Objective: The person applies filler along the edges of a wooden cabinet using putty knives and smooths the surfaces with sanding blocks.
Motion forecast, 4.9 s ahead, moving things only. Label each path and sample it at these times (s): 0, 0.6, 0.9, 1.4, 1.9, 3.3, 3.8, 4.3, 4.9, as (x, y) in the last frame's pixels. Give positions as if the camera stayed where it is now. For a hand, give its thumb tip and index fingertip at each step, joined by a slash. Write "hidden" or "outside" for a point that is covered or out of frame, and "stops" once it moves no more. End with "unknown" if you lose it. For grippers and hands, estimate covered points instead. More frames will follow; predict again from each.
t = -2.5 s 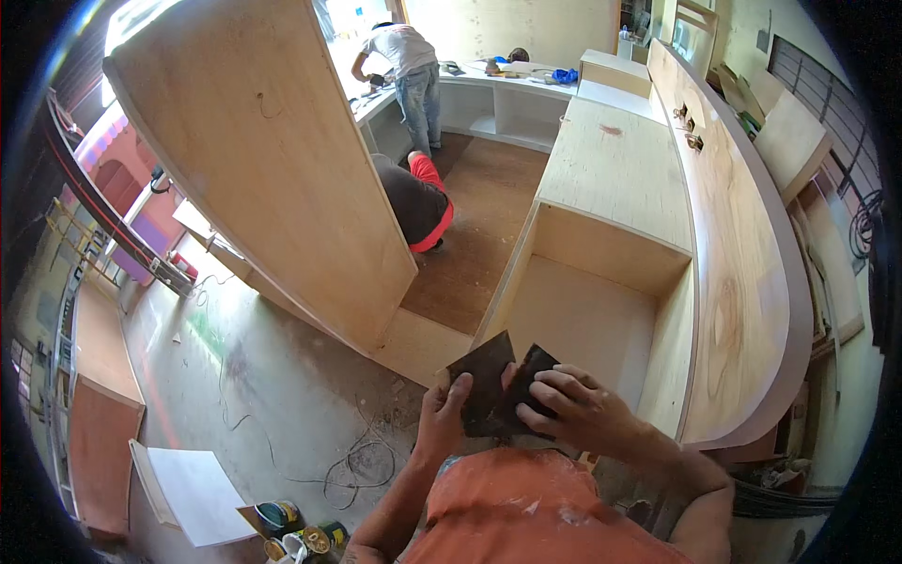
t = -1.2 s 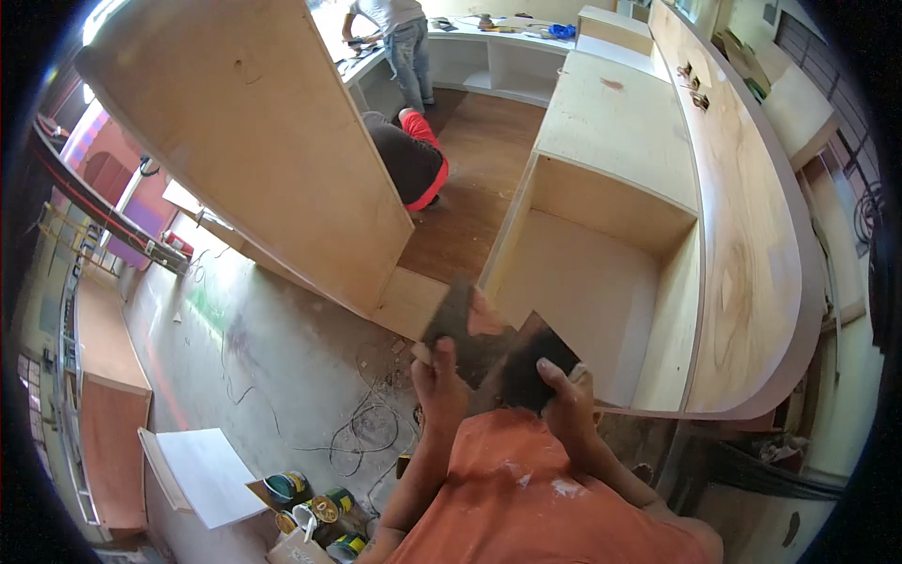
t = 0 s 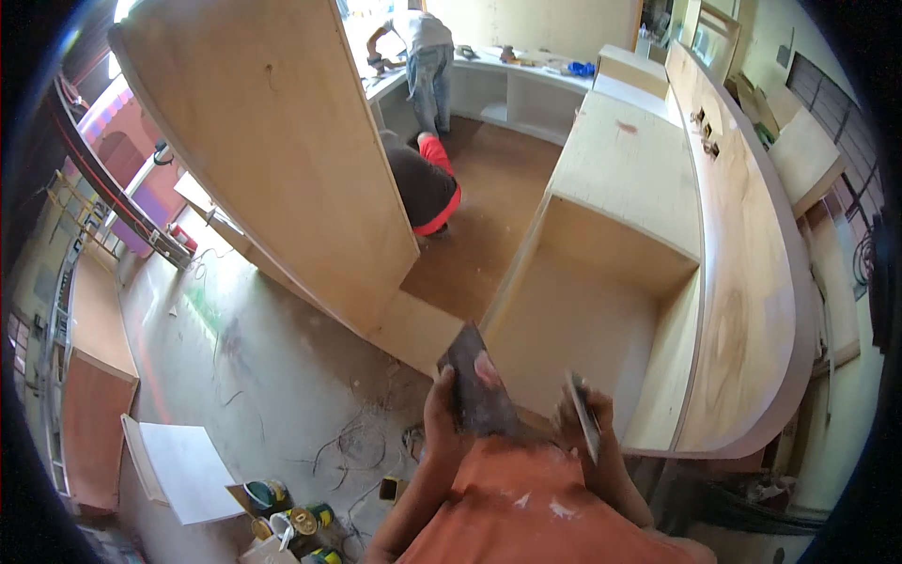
wide metal putty knife with a blob of pink filler: (476, 388) (476, 380) (462, 367) (457, 422) (461, 410) (410, 406) (401, 408) (396, 413) (405, 415)
dark blue-black metal putty knife: (582, 415) (528, 414) (539, 405) (531, 371) (495, 373) (479, 367) (497, 327) (508, 314) (515, 323)
left hand: (449, 369)/(472, 358) (446, 377)/(462, 371) (427, 371)/(441, 371) (453, 433)/(447, 427) (433, 395)/(446, 383) (413, 426)/(415, 417) (400, 424)/(404, 414) (394, 430)/(394, 419) (400, 432)/(401, 423)
right hand: (583, 386)/(568, 372) (523, 417)/(527, 412) (554, 402)/(547, 401) (543, 373)/(531, 366) (506, 405)/(501, 371) (490, 385)/(475, 357) (505, 340)/(494, 313) (518, 326)/(510, 299) (529, 339)/(522, 311)

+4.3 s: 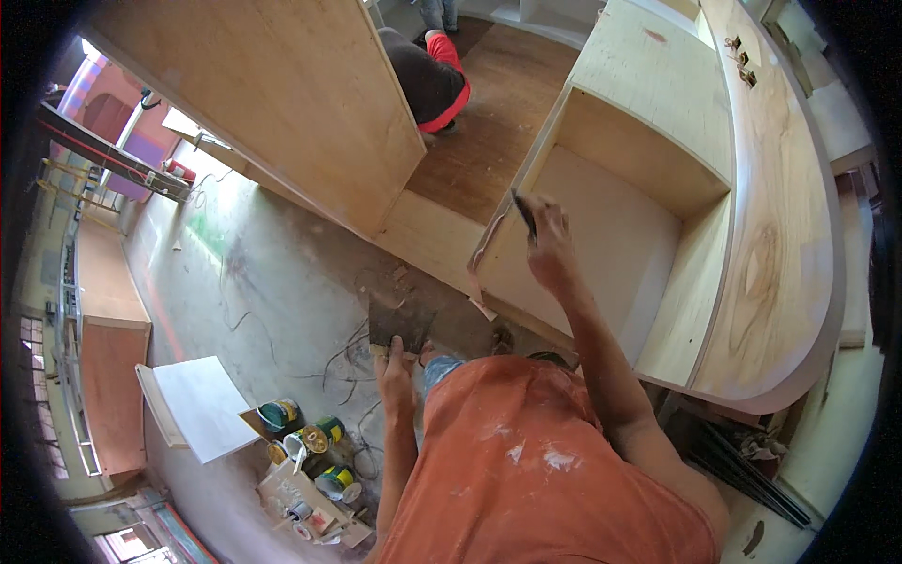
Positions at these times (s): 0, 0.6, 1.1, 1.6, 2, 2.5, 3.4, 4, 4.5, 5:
wide metal putty knife with a blob of pink filler: (399, 321) (410, 323) (413, 335) (474, 321) (472, 282) (407, 312) (427, 316) (418, 334) (463, 339) (483, 344)
dark blue-black metal putty knife: (524, 214) (532, 224) (503, 253) (505, 327) (592, 271) (566, 255) (528, 177) (489, 265) (511, 303) (527, 183)
left hand: (397, 341)/(397, 329) (404, 343)/(405, 333) (394, 349)/(409, 336) (440, 301)/(469, 293) (453, 320)/(450, 300) (419, 329)/(421, 298) (427, 347)/(423, 327) (406, 353)/(419, 332) (429, 329)/(447, 319) (444, 333)/(460, 312)
right hand: (535, 228)/(527, 197) (547, 244)/(540, 212) (505, 281)/(490, 254) (500, 344)/(486, 321) (605, 280)/(612, 239) (586, 257)/(565, 239) (551, 192)/(530, 165) (489, 293)/(476, 264) (513, 332)/(502, 302) (552, 195)/(524, 168)

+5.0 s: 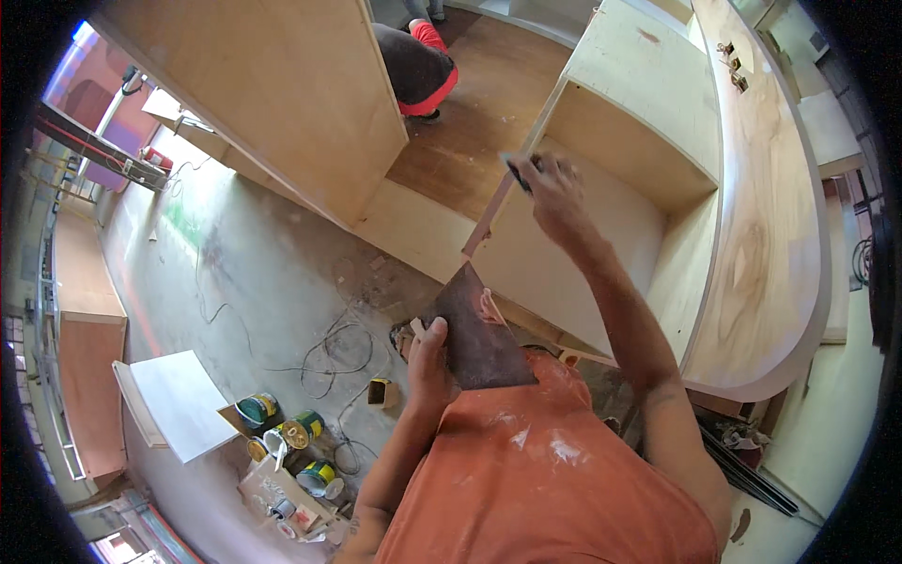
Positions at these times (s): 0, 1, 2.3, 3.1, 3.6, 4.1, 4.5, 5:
wide metal putty knife with a blob of pink filler: (476, 334) (432, 324) (452, 330) (406, 362) (432, 337) (465, 354) (414, 343) (439, 337)
dark blue-black metal putty knife: (519, 172) (467, 340) (486, 336) (491, 232) (501, 252) (530, 245) (476, 254) (465, 304)
left hand: (437, 323)/(451, 302) (415, 317)/(434, 302) (433, 321)/(447, 309) (373, 348)/(389, 324) (406, 323)/(426, 309) (427, 337)/(431, 317) (382, 334)/(399, 308) (412, 315)/(441, 294)
right hand: (544, 185)/(517, 157) (472, 368)/(453, 342) (467, 356)/(468, 327) (493, 253)/(481, 235) (511, 288)/(494, 269) (507, 247)/(513, 224) (477, 286)/(468, 260) (475, 336)/(457, 324)

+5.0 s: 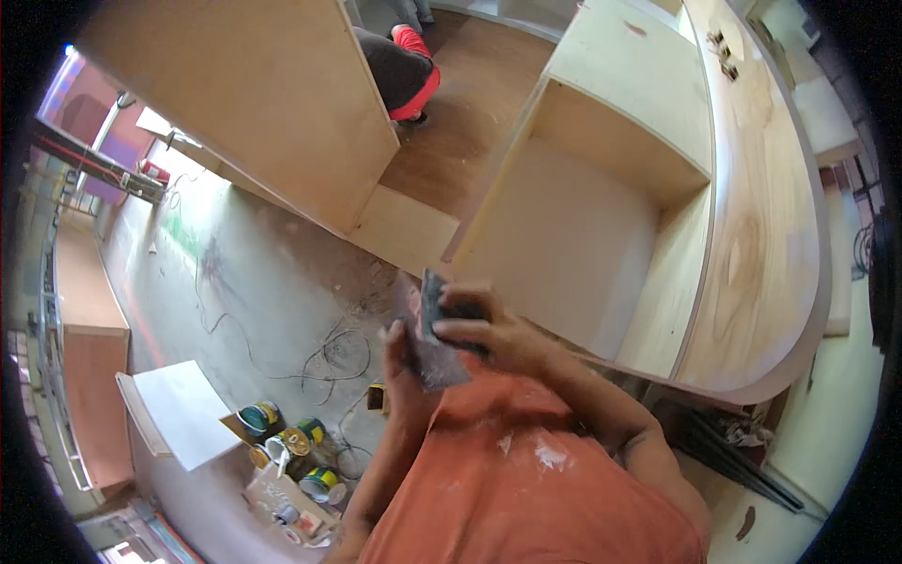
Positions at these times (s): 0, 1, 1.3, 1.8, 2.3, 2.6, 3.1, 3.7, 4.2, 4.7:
wide metal putty knife with a blob of pink filler: (423, 345) (405, 370) (420, 363) (361, 392) (351, 372) (410, 363) (407, 367) (436, 351) (428, 268) (447, 258)
dark blue-black metal putty knife: (445, 313) (449, 245) (450, 338) (500, 241) (475, 290) (440, 366) (481, 232) (464, 345) (507, 298) (560, 255)
left hand: (394, 325)/(424, 302) (373, 372)/(384, 354) (389, 353)/(407, 333) (331, 388)/(343, 365) (316, 371)/(327, 350) (392, 366)/(410, 345) (367, 358)/(383, 341) (405, 343)/(422, 323) (395, 282)/(401, 278) (415, 228)/(438, 226)
right hand: (458, 345)/(437, 334) (479, 227)/(460, 237) (426, 327)/(449, 318) (499, 262)/(492, 230) (481, 325)/(463, 290) (452, 393)/(427, 368) (481, 266)/(469, 232) (454, 382)/(445, 352) (530, 292)/(526, 285) (559, 325)/(589, 289)

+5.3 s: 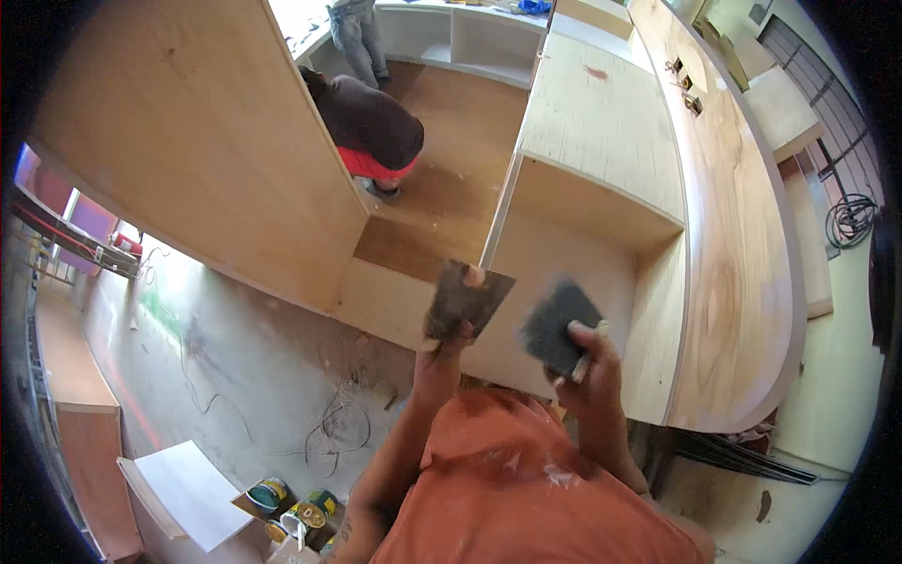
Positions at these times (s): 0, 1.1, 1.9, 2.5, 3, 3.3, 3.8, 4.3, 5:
wide metal putty knife with a blob of pink filler: (465, 302) (384, 350) (386, 347) (468, 349) (426, 359) (414, 358) (419, 364) (446, 353) (408, 382)
dark blue-black metal putty knife: (561, 326) (493, 306) (477, 317) (518, 276) (484, 279) (471, 326) (486, 279) (490, 366) (486, 280)
left hand: (461, 328)/(460, 302) (393, 365)/(376, 341) (379, 358)/(375, 334) (432, 331)/(442, 315) (391, 354)/(406, 335) (377, 353)/(394, 334) (385, 355)/(403, 339) (425, 351)/(447, 329) (377, 373)/(395, 356)
right hand: (577, 328)/(564, 314) (510, 321)/(490, 298) (495, 335)/(478, 311) (525, 296)/(508, 270) (490, 305)/(475, 276) (490, 341)/(471, 319) (489, 305)/(477, 273) (481, 379)/(476, 347) (483, 309)/(475, 276)

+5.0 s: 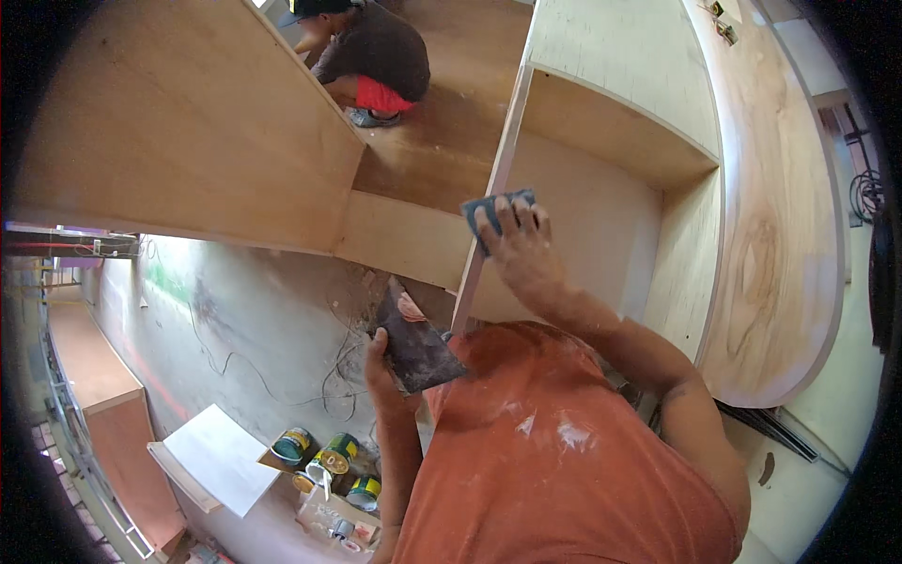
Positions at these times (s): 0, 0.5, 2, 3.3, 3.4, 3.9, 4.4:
wide metal putty knife with a blob of pink filler: (413, 340) (410, 328) (466, 350) (389, 348) (392, 341) (393, 352) (399, 345)
dark blue-black metal putty knife: (498, 217) (468, 311) (498, 231) (520, 167) (489, 145) (513, 156) (467, 223)
left hand: (378, 334)/(398, 310) (385, 320)/(406, 301) (402, 348)/(438, 299) (342, 356)/(352, 323) (347, 346)/(364, 321) (358, 358)/(369, 336) (367, 347)/(382, 325)
right hand: (495, 250)/(485, 213) (481, 350)/(460, 306) (486, 244)/(497, 209) (524, 172)/(516, 159) (501, 145)/(482, 133) (526, 147)/(525, 143) (506, 207)/(477, 221)

